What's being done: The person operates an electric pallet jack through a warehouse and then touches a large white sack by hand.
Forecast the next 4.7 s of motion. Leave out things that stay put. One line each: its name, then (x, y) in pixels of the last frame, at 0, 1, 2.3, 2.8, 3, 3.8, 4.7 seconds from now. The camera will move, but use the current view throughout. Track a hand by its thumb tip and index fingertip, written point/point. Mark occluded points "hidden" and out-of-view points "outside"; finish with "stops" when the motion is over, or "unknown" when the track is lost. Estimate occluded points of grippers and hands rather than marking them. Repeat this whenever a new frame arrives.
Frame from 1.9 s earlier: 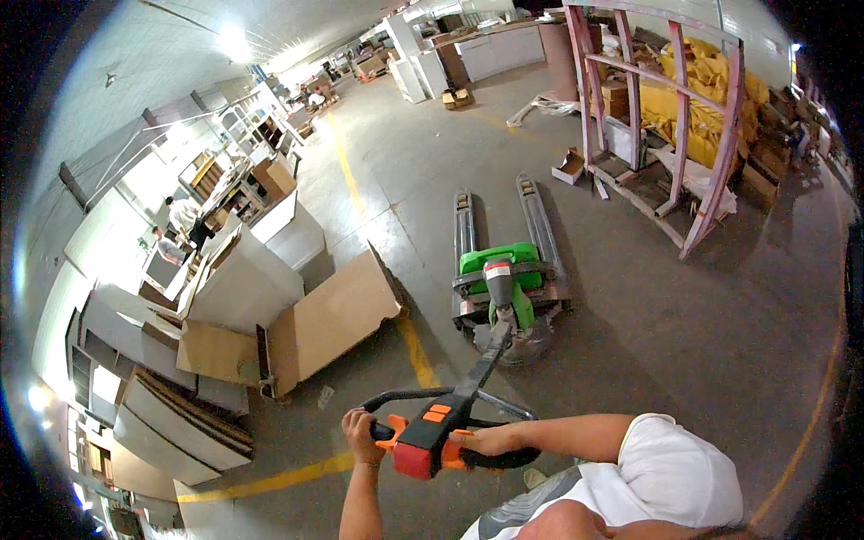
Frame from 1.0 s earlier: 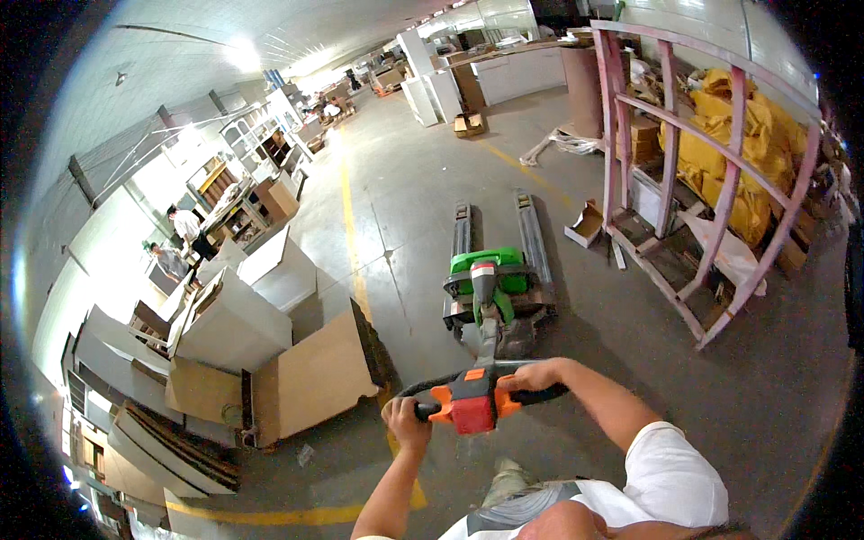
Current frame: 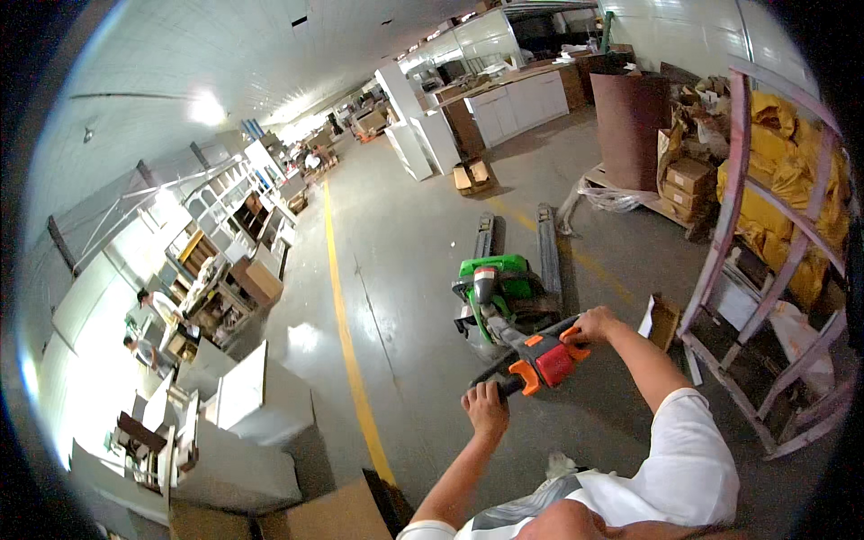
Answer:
green electric pallet jack: (498, 297) (436, 187) (466, 128) (494, 110) (502, 105) (537, 89) (565, 78)
left hand: (499, 396)/(493, 385) (415, 248)/(413, 242) (436, 160)/(435, 154) (470, 136)/(470, 131) (482, 130)/(482, 125) (503, 105)/(502, 104) (547, 90)/(548, 87)
right hand: (562, 347)/(582, 336) (452, 219)/(472, 223) (453, 147)/(463, 154) (492, 127)/(499, 131) (504, 120)/(510, 123) (516, 96)/(522, 103) (561, 84)/(567, 90)

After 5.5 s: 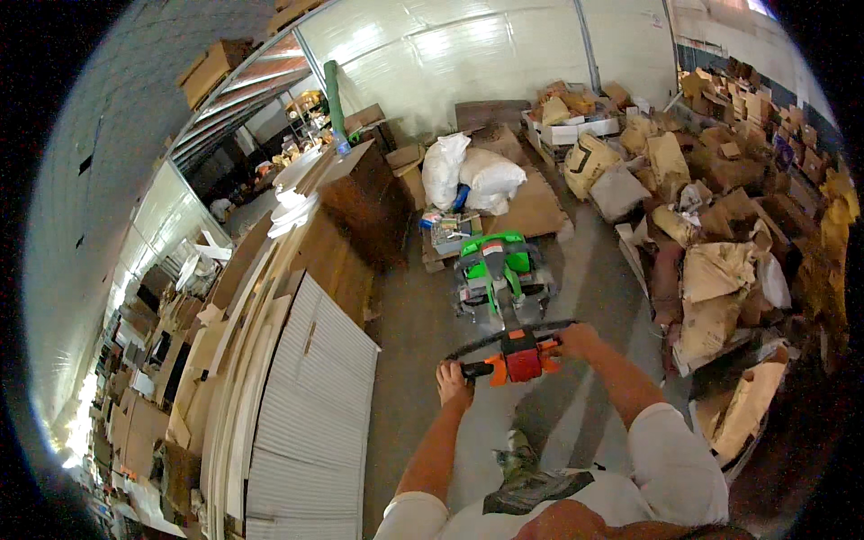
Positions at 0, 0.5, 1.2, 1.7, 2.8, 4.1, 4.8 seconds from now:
green electric pallet jack: (498, 275) (496, 237) (512, 229) (513, 229) (517, 226) (519, 219) (524, 226)
left hand: (469, 379)/(457, 364) (476, 341)/(469, 331) (476, 336)/(471, 330) (474, 342)/(467, 334) (473, 344)/(468, 335) (473, 338)/(465, 330) (455, 344)/(449, 332)
right hand: (547, 356)/(561, 344) (550, 320)/(526, 292) (544, 323)/(527, 284) (546, 324)/(508, 289) (542, 326)/(508, 300) (540, 312)/(515, 300) (535, 324)/(501, 294)

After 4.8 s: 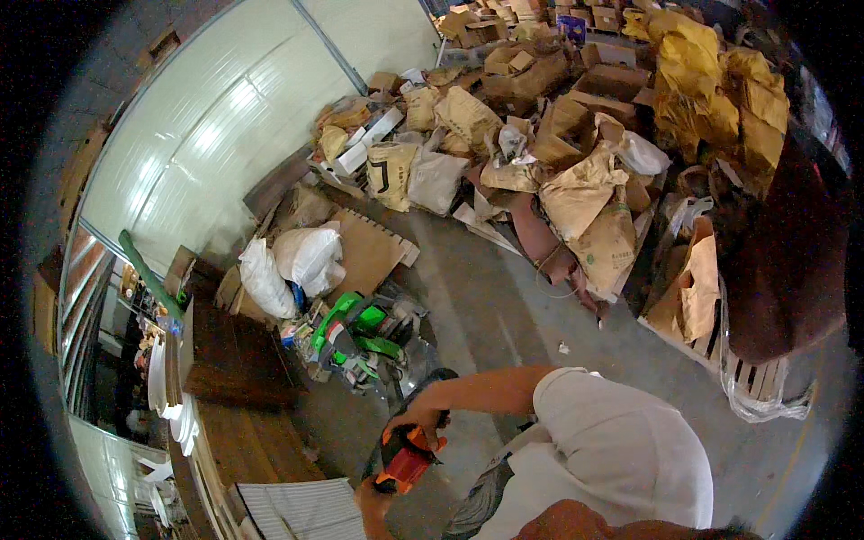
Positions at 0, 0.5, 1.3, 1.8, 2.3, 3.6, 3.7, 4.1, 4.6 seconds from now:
large white woven sack: (641, 154) (641, 154) (641, 154) (641, 154) (641, 154) (639, 152) (639, 151) (636, 172) (637, 168)
left hand: (392, 489)/(378, 481) (384, 480)/(370, 474) (496, 392)/(485, 385) (503, 289)/(497, 288) (584, 245)/(579, 253) (621, 155)/(619, 166) (620, 153)/(619, 163) (613, 195)/(609, 208) (619, 194)/(617, 207)
right hand: (441, 451)/(389, 435) (427, 440)/(389, 414) (666, 376)/(672, 383) (644, 273)/(648, 279) (637, 170)/(641, 171) (623, 170)/(623, 174) (622, 169)/(622, 173) (612, 207)/(615, 212) (613, 215)/(615, 218)

